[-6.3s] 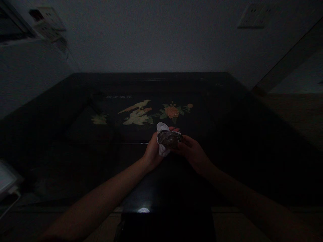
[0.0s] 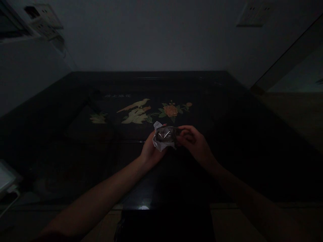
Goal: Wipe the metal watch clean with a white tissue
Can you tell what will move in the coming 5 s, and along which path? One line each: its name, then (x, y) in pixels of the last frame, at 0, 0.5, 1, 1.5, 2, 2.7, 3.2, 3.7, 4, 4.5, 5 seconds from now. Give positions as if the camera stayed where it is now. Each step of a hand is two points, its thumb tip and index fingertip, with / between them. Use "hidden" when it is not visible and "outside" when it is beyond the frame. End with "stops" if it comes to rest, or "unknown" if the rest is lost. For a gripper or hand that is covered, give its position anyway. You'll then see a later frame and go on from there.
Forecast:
shiny metal watch: (167, 134) (170, 138) (175, 139) (169, 137) (168, 137) (170, 139) (172, 141) (168, 137) (167, 138) (171, 142) (170, 140)
white tissue: (160, 140) (163, 138) (167, 139) (162, 139) (162, 142) (172, 141) (167, 140) (160, 139) (160, 139) (168, 138) (169, 138)
left hand: (160, 128)/(168, 126) (159, 128)/(164, 124) (164, 132)/(167, 125) (158, 126)/(165, 122) (159, 126)/(170, 126) (170, 137)/(177, 134) (165, 129)/(174, 132) (161, 126)/(172, 127) (160, 126)/(171, 128) (164, 131)/(174, 130) (167, 130)/(176, 131)
right hand: (176, 136)/(178, 129) (172, 142)/(175, 132) (171, 146)/(176, 132) (173, 141)/(173, 135) (173, 142)/(172, 136) (169, 149)/(173, 139) (171, 145)/(173, 139) (174, 143)/(174, 137) (172, 146)/(173, 138) (170, 147)/(174, 139) (170, 146)/(173, 141)

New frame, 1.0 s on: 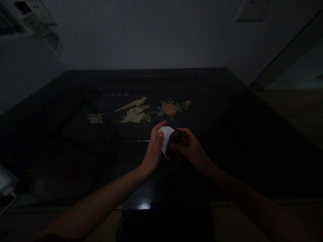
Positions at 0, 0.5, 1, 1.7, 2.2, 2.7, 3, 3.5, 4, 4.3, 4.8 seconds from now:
shiny metal watch: (174, 138) (168, 137) (167, 136) (169, 138) (171, 140) (167, 136) (166, 137) (170, 141) (169, 139) stops
white tissue: (166, 138) (160, 139) (161, 141) (171, 140) (165, 139) (158, 138) (158, 138) (166, 137) (168, 137) (160, 140) (159, 138)
left hand: (162, 132)/(165, 124) (156, 125)/(164, 121) (157, 125)/(169, 125) (168, 136)/(175, 133) (164, 128)/(173, 131) (160, 125)/(171, 126) (158, 125)/(170, 127) (162, 130)/(173, 129) (165, 129)/(175, 130) (159, 125)/(170, 127) (161, 126)/(172, 126)
right hand: (169, 145)/(175, 131) (171, 140)/(172, 134) (172, 142)/(171, 135) (168, 149)/(172, 138) (170, 145)/(172, 138) (173, 142)/(172, 136) (171, 145)/(172, 137) stops

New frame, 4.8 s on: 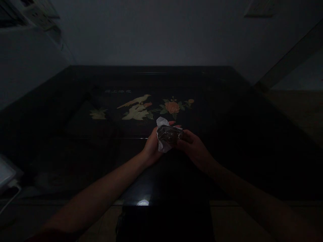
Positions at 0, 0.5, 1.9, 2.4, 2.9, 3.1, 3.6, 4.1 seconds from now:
white tissue: (161, 136) (162, 137) (162, 135) (161, 135) (175, 137) (172, 136) (161, 136) (160, 135)
left hand: (164, 124)/(175, 123) (160, 123)/(172, 122) (162, 123)/(172, 123) (160, 123)/(172, 124) (174, 134)/(181, 130) (171, 129)/(179, 128) (162, 124)/(173, 125) (163, 125)/(174, 125)

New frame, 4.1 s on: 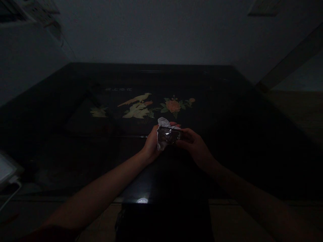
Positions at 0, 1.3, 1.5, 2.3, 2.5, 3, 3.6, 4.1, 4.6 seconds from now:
white tissue: (161, 134) (162, 134) (162, 135) (166, 136) (174, 136) (163, 136) (164, 141) (164, 140) (161, 134)
left hand: (164, 124)/(175, 124) (162, 121)/(173, 124) (164, 122)/(174, 124) (164, 123)/(175, 126) (172, 130)/(180, 130) (163, 122)/(174, 124) (163, 123)/(176, 123) (163, 125)/(175, 122) (159, 121)/(168, 119)

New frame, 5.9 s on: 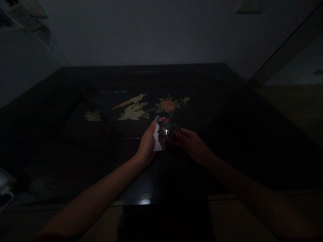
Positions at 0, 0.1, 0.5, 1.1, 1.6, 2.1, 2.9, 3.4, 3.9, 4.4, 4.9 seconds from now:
shiny metal watch: (168, 131) (168, 131) (166, 134) (170, 139) (166, 134) stops
white tissue: (158, 135) (159, 135) (158, 136) (166, 135) (158, 136) (159, 138) (170, 136) (159, 137) (159, 135) (158, 134) (170, 137)
left hand: (155, 121)/(166, 119) (155, 121)/(166, 120) (157, 121)/(169, 122) (164, 125)/(171, 125) (157, 121)/(169, 121) (158, 124)/(169, 121) (166, 131)/(174, 129) (160, 123)/(169, 127) (159, 123)/(172, 123) (155, 124)/(167, 124) (167, 133)/(176, 132)
right hand: (174, 133)/(169, 131) (175, 133)/(168, 134) (171, 137)/(166, 134) (168, 142)/(169, 133) (174, 138)/(168, 136) (169, 140)/(166, 133) (167, 145)/(168, 135) (167, 145)/(168, 134) (168, 143)/(166, 132) (168, 144)/(169, 132) (166, 145)/(169, 135)

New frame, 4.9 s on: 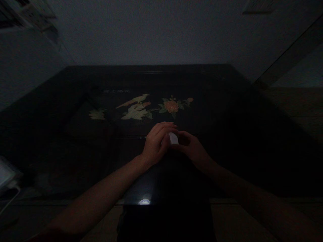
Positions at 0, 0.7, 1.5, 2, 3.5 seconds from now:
white tissue: (173, 138) (160, 138) (161, 133) (165, 137) (161, 135)
left hand: (170, 134)/(179, 133) (161, 126)/(172, 128) (158, 125)/(169, 124) (163, 128)/(173, 131) (160, 125)/(171, 126)

